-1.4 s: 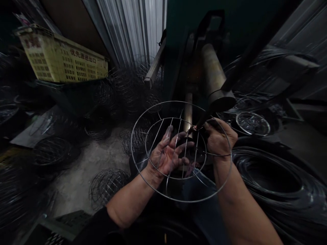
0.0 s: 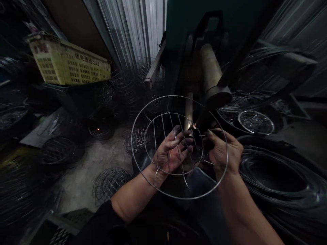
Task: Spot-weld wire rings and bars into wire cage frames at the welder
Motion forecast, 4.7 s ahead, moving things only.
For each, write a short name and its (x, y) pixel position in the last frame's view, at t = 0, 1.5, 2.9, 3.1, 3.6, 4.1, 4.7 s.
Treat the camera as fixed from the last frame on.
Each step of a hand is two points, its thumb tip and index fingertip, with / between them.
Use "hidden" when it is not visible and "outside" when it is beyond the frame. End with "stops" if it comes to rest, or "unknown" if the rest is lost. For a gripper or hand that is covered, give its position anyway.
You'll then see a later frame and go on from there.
round wire cage frame: (179, 147) (178, 148) (177, 139) (176, 139) (195, 157) (200, 162) (183, 159)
left hand: (179, 141)/(181, 127) (177, 139)/(180, 124) (170, 133)/(171, 120) (172, 145)/(171, 120) (175, 137)/(183, 135) (171, 135)/(188, 136) (164, 140)/(175, 131)
right hand: (206, 131)/(213, 131) (211, 145)/(215, 144) (202, 138)/(208, 132) (210, 154)/(215, 150) (221, 140)/(229, 137) (218, 136)/(223, 134) (199, 125)/(203, 122)

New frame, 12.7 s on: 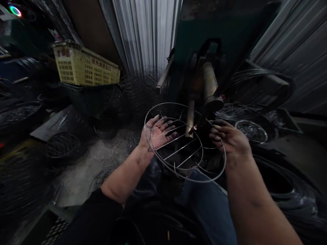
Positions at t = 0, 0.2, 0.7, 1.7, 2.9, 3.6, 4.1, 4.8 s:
round wire cage frame: (185, 143) (186, 149) (180, 146) (182, 141) (181, 144) (183, 143) (181, 143) (180, 138)
left hand: (159, 118)/(169, 120) (164, 131)/(179, 127) (161, 143)/(168, 124) (164, 146)/(166, 122) (180, 138)/(180, 124) (178, 134)/(182, 124) (181, 138)/(175, 122) (181, 132)/(172, 119)
right hand: (215, 130)/(218, 125) (214, 122)/(215, 117) (201, 132)/(205, 129) (198, 123)/(201, 121) (203, 126)/(205, 125) (207, 145)/(210, 138) (204, 129)/(208, 128) (201, 122)/(201, 123)

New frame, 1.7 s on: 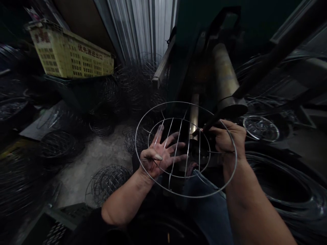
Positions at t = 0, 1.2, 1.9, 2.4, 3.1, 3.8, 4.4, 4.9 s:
round wire cage frame: (185, 149) (184, 153) (186, 152) (184, 152) (183, 145) (198, 161) (212, 179) (204, 173)
left hand: (162, 159)/(165, 125) (183, 148)/(183, 128) (180, 143)/(185, 127) (185, 149)/(176, 125) (184, 140)/(172, 121) (179, 136)/(203, 147) (191, 163)/(203, 150) (185, 157)/(194, 143)
right hand: (205, 126)/(209, 123) (211, 129)/(214, 128) (217, 155)/(221, 146) (213, 134)/(217, 132) (209, 124)/(209, 125) (229, 153)/(237, 146) (241, 152)/(249, 152) (230, 140)/(234, 141)

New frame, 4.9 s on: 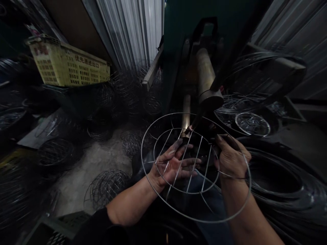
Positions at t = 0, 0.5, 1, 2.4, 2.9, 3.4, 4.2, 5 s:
round wire cage frame: (194, 167) (185, 163) (178, 154) (177, 151) (177, 148) (178, 144) (174, 143) (174, 138)
left hand: (175, 153)/(184, 140) (167, 149)/(174, 137) (163, 146)/(169, 131) (161, 143)/(166, 129) (161, 142)/(165, 128) (161, 138)/(170, 129) (162, 136)/(169, 125) (162, 133)/(169, 124)
right hand: (216, 135)/(221, 135) (204, 132)/(208, 132) (199, 123)/(203, 122) (197, 121)/(199, 120) (195, 121)/(197, 120) (205, 140)/(209, 133) (199, 127)/(206, 125) (199, 137)/(206, 130)

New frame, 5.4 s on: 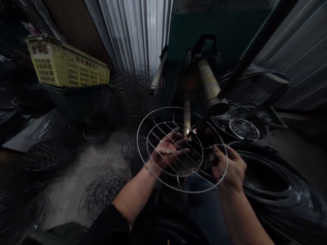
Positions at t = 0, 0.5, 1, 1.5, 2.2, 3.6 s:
round wire cage frame: (181, 149) (181, 149) (184, 152) (186, 150) (185, 148) (98, 215)
left hand: (173, 150)/(176, 129) (180, 153)/(171, 128) (183, 153)/(172, 131) (183, 156)/(173, 132) (185, 160)/(175, 134) (176, 189)/(168, 168)
right hand: (211, 145)/(216, 144) (201, 125)/(205, 122) (200, 125)/(204, 123) (213, 152)/(217, 148) (216, 152)/(218, 148) (210, 191)/(208, 181)

